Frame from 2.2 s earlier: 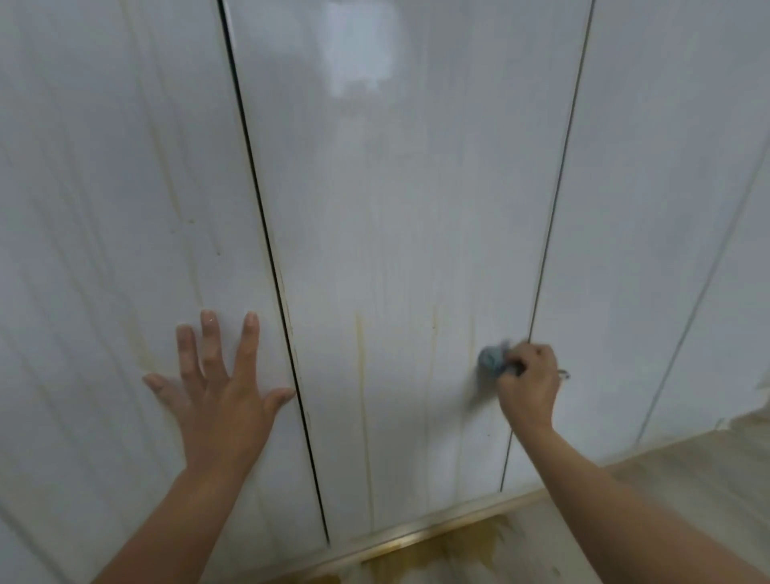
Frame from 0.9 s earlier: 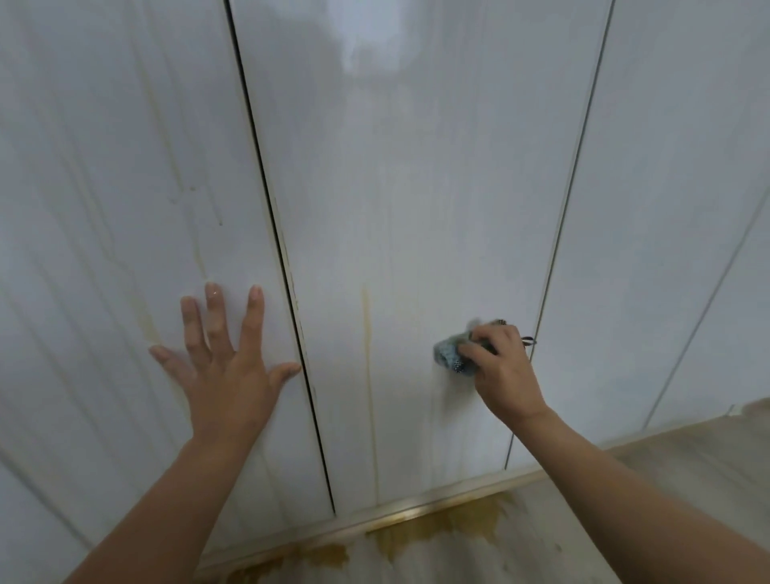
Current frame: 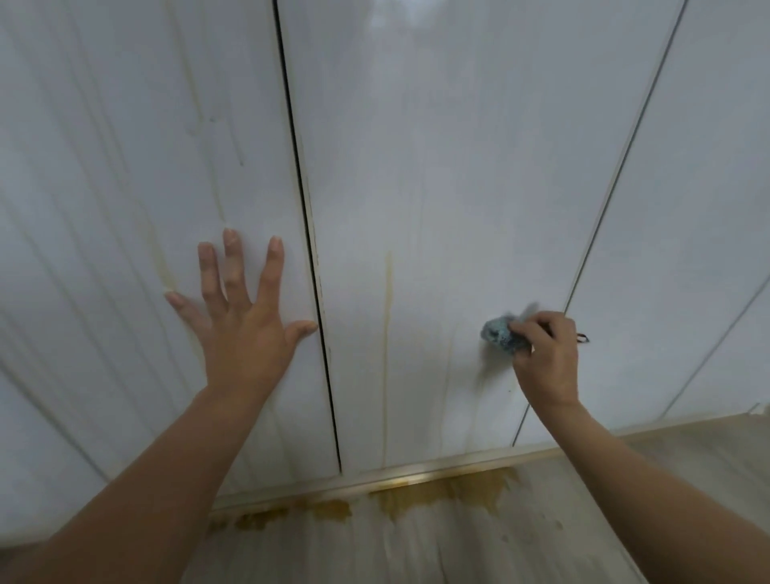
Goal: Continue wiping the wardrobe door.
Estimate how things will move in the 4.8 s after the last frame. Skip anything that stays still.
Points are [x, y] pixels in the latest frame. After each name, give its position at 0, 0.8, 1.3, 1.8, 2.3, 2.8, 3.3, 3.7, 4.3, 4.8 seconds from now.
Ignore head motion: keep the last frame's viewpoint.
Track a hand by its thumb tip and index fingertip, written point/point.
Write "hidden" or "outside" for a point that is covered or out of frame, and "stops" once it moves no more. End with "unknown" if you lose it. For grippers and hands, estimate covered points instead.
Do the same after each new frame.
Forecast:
blue-green cleaning cloth: [505, 334] [445, 285] [437, 307] [447, 169] [423, 195] [399, 221] [349, 286] [355, 361] [354, 365] [359, 386]
left hand: [313, 331]/[270, 241] [312, 330]/[267, 242] [313, 327]/[266, 239] [314, 327]/[267, 239] [316, 328]/[266, 240] [316, 329]/[265, 241] [315, 328]/[267, 242] [307, 353]/[272, 258] [315, 377]/[281, 276] [316, 376]/[281, 277]
right hand: [527, 342]/[517, 325] [464, 294]/[455, 272] [451, 302]/[449, 293] [481, 190]/[468, 149] [455, 209]/[433, 176] [432, 230]/[410, 200] [371, 282]/[356, 276] [367, 347]/[362, 353] [366, 353]/[363, 359] [370, 383]/[366, 383]

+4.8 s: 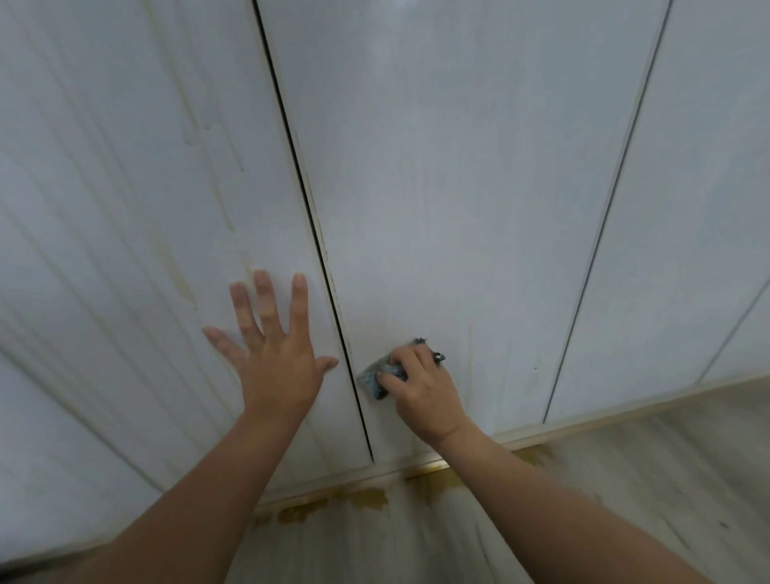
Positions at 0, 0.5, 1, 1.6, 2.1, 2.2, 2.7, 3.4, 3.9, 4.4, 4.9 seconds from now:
blue-green cleaning cloth: [381, 377] [402, 363] [443, 343] [488, 361] [522, 369] [527, 377] [535, 400] [539, 404] [526, 424] [505, 356] [506, 361]
left hand: [338, 371]/[293, 277] [338, 370]/[292, 278] [337, 371]/[295, 284] [346, 388]/[298, 294] [349, 385]/[298, 293] stops
right hand: [392, 373]/[389, 373] [414, 361]/[409, 363] [456, 341]/[451, 337] [501, 363]/[494, 357] [541, 388]/[529, 365] [552, 400]/[533, 375] [550, 415]/[540, 393] [550, 418]/[544, 402] [542, 431]/[537, 416] [511, 382]/[510, 356] [512, 386]/[511, 361]

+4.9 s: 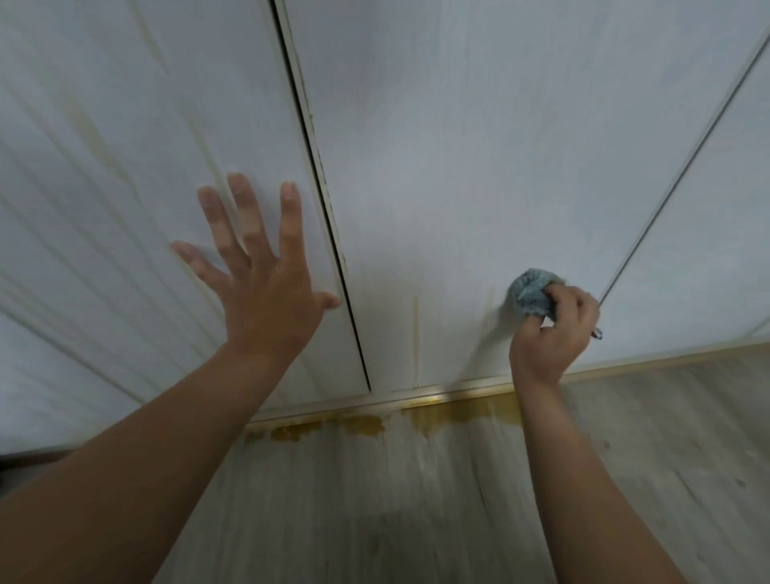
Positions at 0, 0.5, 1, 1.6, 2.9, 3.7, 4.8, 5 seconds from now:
blue-green cleaning cloth: [535, 295] [518, 339] [530, 297] [491, 304] [473, 347] [428, 231] [418, 335] [417, 328]
right hand: [539, 324]/[542, 295] [518, 360]/[522, 337] [535, 315]/[540, 284] [481, 318]/[485, 303] [485, 354]/[483, 349] [455, 241]/[446, 230] [433, 339]/[426, 334] [430, 337]/[424, 333]

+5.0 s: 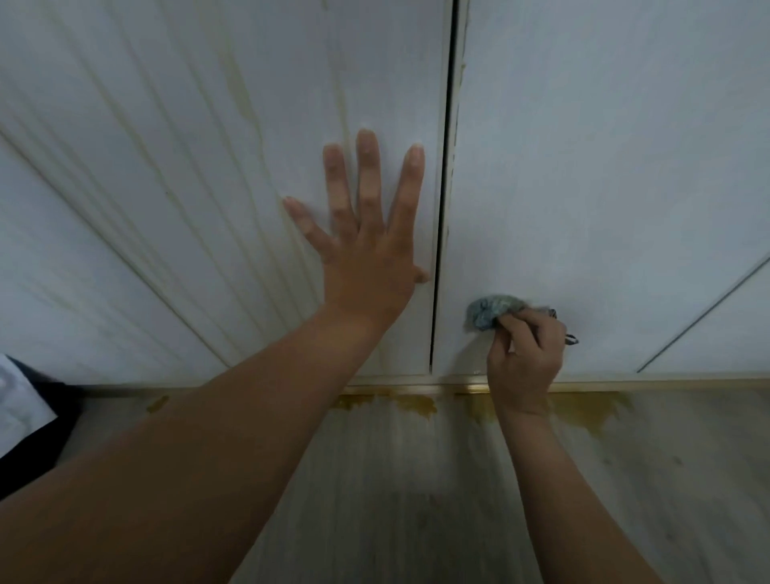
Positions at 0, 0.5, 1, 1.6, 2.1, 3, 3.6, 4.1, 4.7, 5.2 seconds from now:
blue-green cleaning cloth: [498, 313] [488, 341] [482, 375] [472, 247] [467, 286] [469, 388] [641, 391] [588, 393] [543, 395] [496, 395]
left hand: [431, 274]/[398, 148] [434, 276]/[398, 150] [427, 278]/[401, 149] [420, 254]/[402, 154] [415, 271]/[402, 155] [423, 270]/[411, 166] [387, 333]/[394, 249] [389, 320]/[390, 248] [395, 314]/[388, 248] [376, 306]/[389, 252]
right hand: [512, 325]/[505, 319] [496, 347]/[496, 340] [495, 375]/[493, 364] [481, 247]/[470, 246] [476, 284]/[469, 283] [480, 408]/[481, 394] [650, 411]/[655, 406] [593, 402]/[593, 389] [543, 409]/[545, 385] [490, 411]/[498, 391]

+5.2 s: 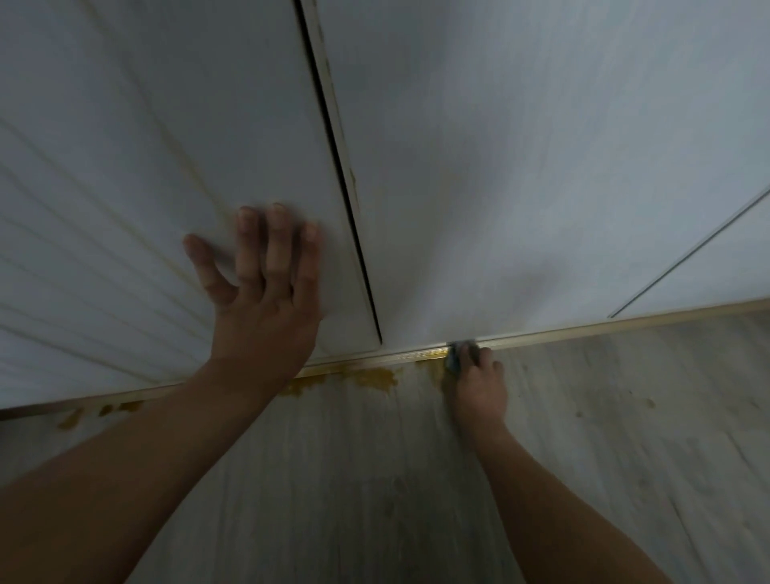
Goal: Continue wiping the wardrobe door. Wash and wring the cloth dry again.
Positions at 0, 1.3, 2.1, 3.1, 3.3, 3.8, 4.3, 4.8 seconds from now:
blue-green cleaning cloth: [461, 356] [390, 399] hidden hidden hidden hidden outside outside
left hand: [296, 283]/[284, 215] [345, 340]/[343, 262] unknown
right hand: [455, 375]/[463, 352] [397, 404]/[389, 395] unknown

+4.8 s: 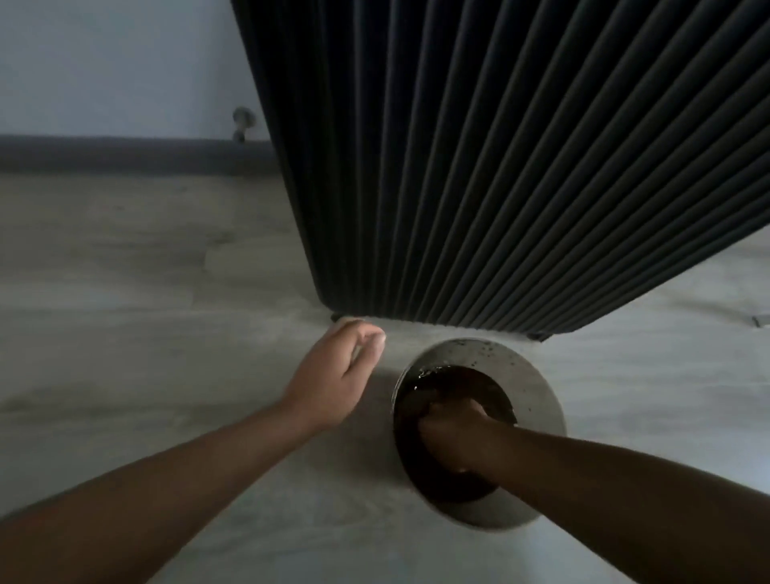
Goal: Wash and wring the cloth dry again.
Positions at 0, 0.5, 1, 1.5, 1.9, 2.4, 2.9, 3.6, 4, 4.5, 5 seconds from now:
blue-green cleaning cloth: [475, 424] [467, 446] [492, 380] [456, 416] [449, 433] [466, 434] [468, 415] [488, 396] [481, 410] [467, 442] [464, 441]
left hand: [380, 335]/[382, 340] [423, 368]/[453, 337] [473, 418]/[476, 393] [456, 422]/[464, 409] [451, 451]/[463, 440] [463, 442]/[471, 448] [451, 394]/[448, 366] [472, 422]/[461, 394] [460, 409]/[462, 399] [460, 418]/[466, 434] [451, 422]/[458, 444]
right hand: [442, 445]/[434, 429] [476, 453]/[477, 436] [521, 356]/[501, 346] [453, 387]/[467, 407] [463, 382]/[442, 392] [454, 363]/[441, 391] [484, 400]/[460, 389] [530, 347]/[467, 355] [487, 365]/[439, 367] [467, 358]/[452, 396] [466, 359]/[445, 397]

